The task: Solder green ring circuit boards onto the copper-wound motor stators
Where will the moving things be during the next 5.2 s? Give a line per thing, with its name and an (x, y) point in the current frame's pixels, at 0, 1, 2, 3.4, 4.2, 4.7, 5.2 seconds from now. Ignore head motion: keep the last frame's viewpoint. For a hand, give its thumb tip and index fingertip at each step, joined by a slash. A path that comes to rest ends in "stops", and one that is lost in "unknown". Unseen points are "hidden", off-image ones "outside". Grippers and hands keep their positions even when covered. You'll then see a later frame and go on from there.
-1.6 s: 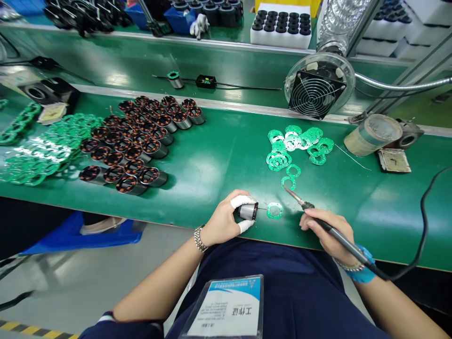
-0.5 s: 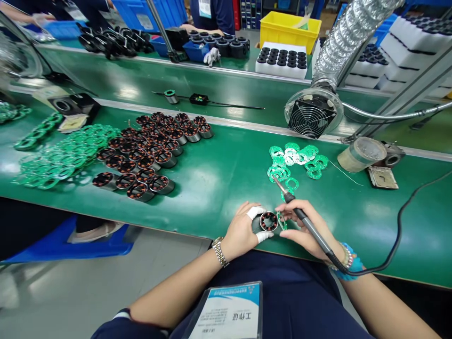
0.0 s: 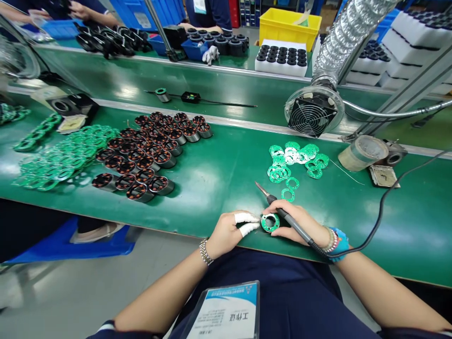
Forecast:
soldering iron: (291, 221) (292, 221) (308, 237) (295, 230) (293, 237) (290, 232) (310, 239)
left hand: (258, 225)/(260, 223) (269, 222)/(265, 223) (264, 219)/(260, 218) (256, 221)/(257, 218) (262, 226)/(262, 223) (273, 227)/(265, 224) (269, 226)/(263, 225)
right hand: (270, 234)/(267, 212) (272, 218)/(269, 207) (288, 231)/(279, 220) (273, 229)/(271, 212) (272, 233)/(275, 216) (274, 222)/(268, 214) (288, 227)/(282, 220)

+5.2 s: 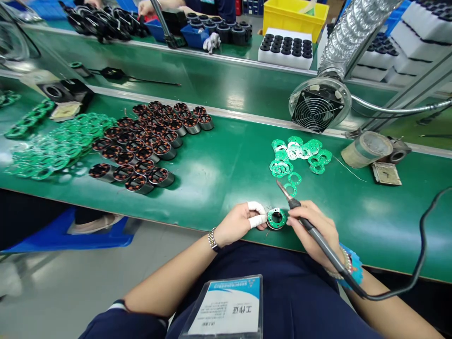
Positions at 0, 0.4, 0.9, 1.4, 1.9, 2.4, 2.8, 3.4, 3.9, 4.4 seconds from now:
soldering iron: (314, 234) (334, 242) (335, 241) (303, 231) (296, 230) (305, 233) (335, 249) (336, 250) (401, 184) (314, 191)
copper-wound motor stator: (276, 220) (275, 219) (275, 219) (277, 219) (275, 221) (274, 218) (274, 217) (273, 218) (294, 213) (271, 88)
green ring circuit board: (277, 218) (276, 216) (275, 216) (279, 216) (275, 219) (274, 216) (275, 214) (273, 215) (296, 211) (273, 85)
left hand: (272, 220)/(265, 219) (271, 219)/(265, 218) (270, 219)/(265, 218) (259, 226)/(263, 225) (273, 224)/(269, 224) (270, 222)/(266, 222) (270, 223)/(265, 222) (270, 223)/(264, 222) (275, 236)/(272, 209) (264, 115)/(254, 92)
right hand: (291, 221)/(286, 214) (304, 233)/(295, 227) (304, 231)/(296, 221) (280, 227)/(281, 210) (279, 218)/(274, 213) (285, 222)/(279, 217) (306, 239)/(295, 233) (309, 241)/(297, 235) (382, 166)/(385, 158) (304, 187)/(300, 178)

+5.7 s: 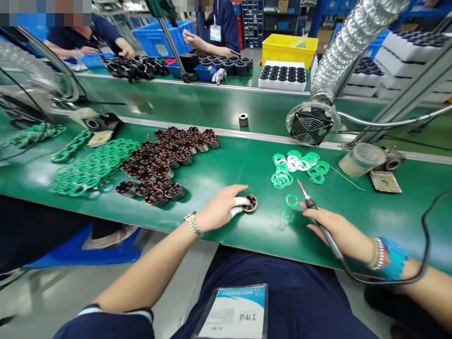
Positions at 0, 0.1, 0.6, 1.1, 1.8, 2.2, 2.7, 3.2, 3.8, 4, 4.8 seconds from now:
soldering iron: (323, 230) (309, 231) (303, 226) (303, 238) (332, 235) (331, 235) (332, 235) (335, 233) (325, 239) (327, 232) (293, 226)
copper-wound motor stator: (249, 203) (260, 212) (268, 221) (266, 228) (265, 222) (266, 222) (266, 223) (265, 223) (275, 227) stops
green ring circuit board: (287, 217) (289, 217) (285, 221) (286, 222) (287, 221) (287, 221) (287, 221) (287, 221) (301, 224) (300, 227) (279, 225)
left hand: (241, 207)/(248, 202) (250, 217)/(256, 199) (271, 232)/(269, 214) (266, 237)/(272, 220) (264, 230)/(272, 216) (264, 230)/(272, 215) (264, 230)/(272, 216) (264, 230)/(272, 216) (280, 238)/(277, 218) (282, 241)/(275, 217) (266, 228)/(269, 225)
right hand: (311, 226)/(300, 217) (299, 226)/(291, 215) (289, 221)/(286, 210) (292, 229)/(286, 221) (310, 232)/(304, 227) (310, 232)/(303, 227) (310, 232)/(304, 228) (316, 229)/(311, 221) (302, 229)/(302, 214) (300, 235)/(300, 215) (274, 240)/(273, 216)

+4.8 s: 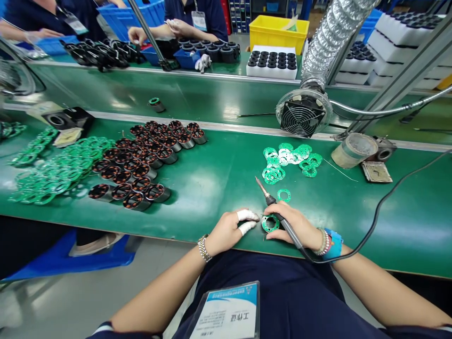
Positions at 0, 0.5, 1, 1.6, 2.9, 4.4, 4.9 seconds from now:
soldering iron: (285, 223) (287, 223) (280, 227) (288, 236) (296, 229) (317, 243) (322, 247)
left hand: (258, 226)/(261, 222) (270, 224)/(265, 223) (266, 220)/(262, 221) (264, 220)/(260, 222) (264, 219)/(261, 220) (268, 225)/(263, 228) (268, 225)/(263, 227)
right hand: (265, 238)/(264, 214) (268, 235)/(267, 212) (271, 222)/(264, 215) (270, 232)/(267, 216) (278, 231)/(270, 216) (294, 235)/(287, 223) (297, 240)/(287, 234)

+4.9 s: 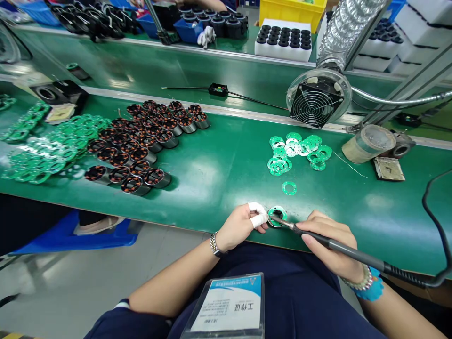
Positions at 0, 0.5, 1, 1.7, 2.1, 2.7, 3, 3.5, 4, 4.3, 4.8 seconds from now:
soldering iron: (333, 245) (303, 226) (301, 231) (314, 237) (338, 253) (342, 257) (356, 251) (394, 178) (324, 176) (322, 175) (325, 167)
copper-wound motor stator: (277, 218) (279, 220) (284, 220) (280, 219) (280, 219) (282, 220) (283, 219) (302, 211) (259, 84) (254, 82) (214, 83)
green ring circuit board: (278, 216) (280, 218) (285, 218) (281, 217) (281, 216) (283, 217) (284, 217) (305, 208) (260, 80) (255, 79) (213, 76)
left hand: (273, 218)/(268, 220) (272, 217)/(267, 219) (277, 222)/(273, 222) (273, 223)/(268, 223) (272, 223)/(268, 225) (272, 223)/(268, 224) (272, 223)/(269, 225) (277, 236)/(281, 204) (261, 104)/(251, 82) (256, 102)/(245, 81) (163, 181)/(152, 164)
right hand: (305, 236)/(295, 229) (286, 227)/(279, 212) (281, 226)/(281, 211) (293, 225)/(286, 218) (311, 243)/(300, 237) (310, 246)/(298, 239) (324, 239)/(315, 232) (375, 163)/(377, 152) (317, 168)/(313, 162) (317, 166)/(312, 160) (315, 164)/(314, 153)

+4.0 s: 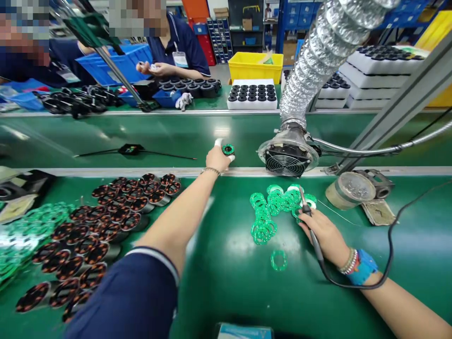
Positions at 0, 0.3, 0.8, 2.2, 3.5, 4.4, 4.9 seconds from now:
soldering iron: (314, 237) (312, 236) (312, 229) (275, 325) (334, 335) (340, 334) outside
copper-wound motor stator: (227, 152) (223, 151) (153, 215) stops
green ring circuit board: (228, 149) (223, 148) (149, 212) stops
copper-wound motor stator: (95, 275) (95, 275) (113, 286) (238, 315) (245, 321) (245, 321) (245, 325)
green ring circuit board: (299, 213) (298, 213) (300, 217) (259, 307) (276, 310) (276, 310) (279, 312)
left hand: (236, 160)/(223, 142) (231, 159)/(218, 142) (122, 291)/(107, 272) (245, 338)/(241, 302) (245, 337)/(254, 310) (245, 337)/(254, 311) outside/(254, 314)
right hand: (305, 226)/(298, 219) (304, 223)/(297, 216) (300, 225)/(297, 214) (257, 321)/(252, 305) (309, 331)/(299, 321) (314, 326)/(305, 311) (303, 331)/(289, 326)

